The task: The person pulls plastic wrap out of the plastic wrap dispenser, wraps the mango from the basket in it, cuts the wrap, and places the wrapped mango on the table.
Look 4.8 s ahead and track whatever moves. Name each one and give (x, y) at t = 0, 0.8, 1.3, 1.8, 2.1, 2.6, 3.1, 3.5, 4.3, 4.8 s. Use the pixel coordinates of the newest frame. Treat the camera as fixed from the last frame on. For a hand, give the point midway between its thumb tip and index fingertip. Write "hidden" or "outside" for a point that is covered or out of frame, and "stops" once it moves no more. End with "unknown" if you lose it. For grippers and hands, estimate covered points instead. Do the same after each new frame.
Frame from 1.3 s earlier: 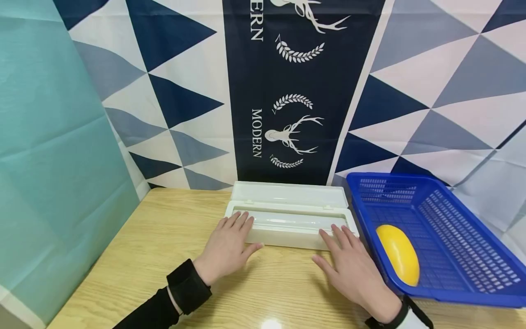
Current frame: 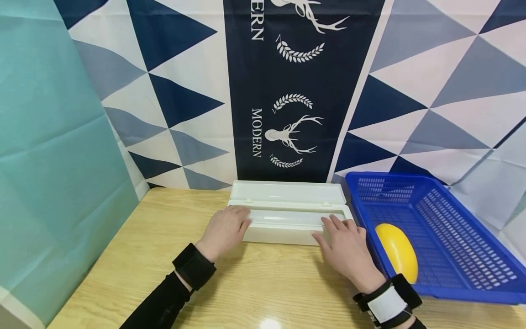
clear plastic wrap: (286, 219) (283, 219) (281, 218) (281, 218) (281, 218) (282, 216) (281, 214) (281, 212) (282, 208) (283, 207)
left hand: (259, 217) (253, 213) (252, 210) (252, 207) (252, 207) (252, 206) (250, 204) (249, 202) (249, 196) (248, 195)
right hand: (328, 226) (329, 219) (325, 218) (326, 220) (327, 218) (329, 211) (330, 208) (331, 206) (333, 202) (335, 199)

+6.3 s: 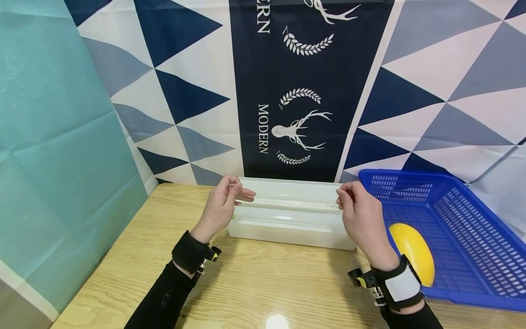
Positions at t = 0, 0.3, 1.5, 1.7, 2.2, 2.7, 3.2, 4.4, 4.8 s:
left hand: (251, 187) (250, 186) (249, 186) (249, 185) (247, 184) (246, 185) (245, 186) (242, 188) (240, 189)
right hand: (349, 191) (350, 191) (354, 189) (356, 189) (358, 188) (362, 189) (367, 190) (376, 192) (378, 192)

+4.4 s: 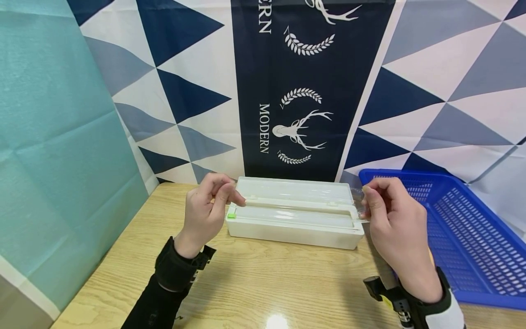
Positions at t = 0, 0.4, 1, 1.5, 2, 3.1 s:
left hand: (244, 187) (242, 188) (238, 190) (237, 191) (234, 192) (229, 195)
right hand: (377, 191) (379, 191) (382, 192) (385, 194) (388, 196) (395, 199)

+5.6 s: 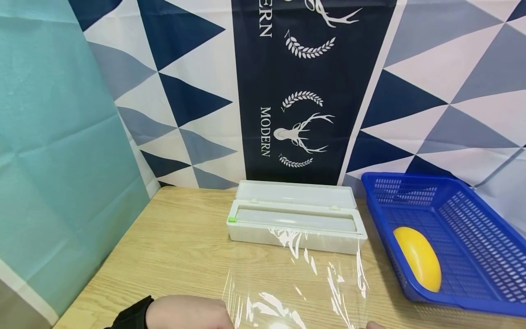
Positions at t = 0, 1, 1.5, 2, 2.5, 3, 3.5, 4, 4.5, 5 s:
yellow mango: (417, 259) (417, 259) (417, 259) (417, 259) (417, 259) (417, 259) (417, 259) (398, 249) (399, 248) (397, 245)

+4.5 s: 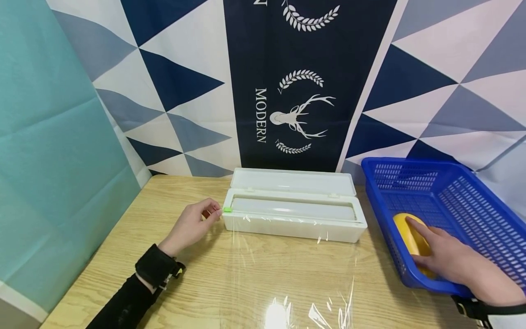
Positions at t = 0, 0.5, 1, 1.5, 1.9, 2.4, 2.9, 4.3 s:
yellow mango: (415, 245) (415, 242) (414, 226) (420, 220) (420, 226) (413, 235) (417, 219) (420, 252)
blue plastic basket: (450, 227) (450, 227) (450, 228) (449, 231) (445, 232) (440, 235) (440, 234) (476, 237)
right hand: (416, 236) (420, 232) (427, 221) (427, 220) (422, 226) (417, 238) (419, 232) (424, 259)

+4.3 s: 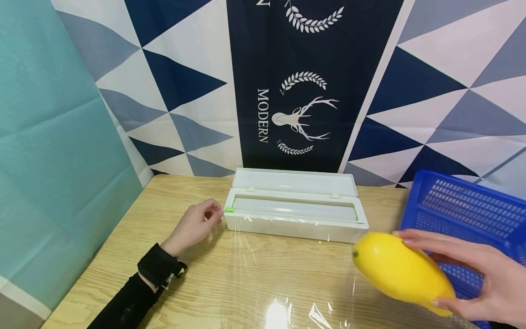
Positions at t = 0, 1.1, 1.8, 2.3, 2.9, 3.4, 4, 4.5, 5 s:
yellow mango: (402, 272) (350, 266) (280, 310) (281, 315) stops
blue plastic basket: (478, 247) (450, 251) (445, 249) stops
left hand: (231, 214) (231, 215) (233, 216) (234, 235) (241, 275) (245, 297) (252, 310) (267, 313) (275, 314)
right hand: (423, 268) (368, 266) (292, 313) (290, 321) (291, 323) unknown

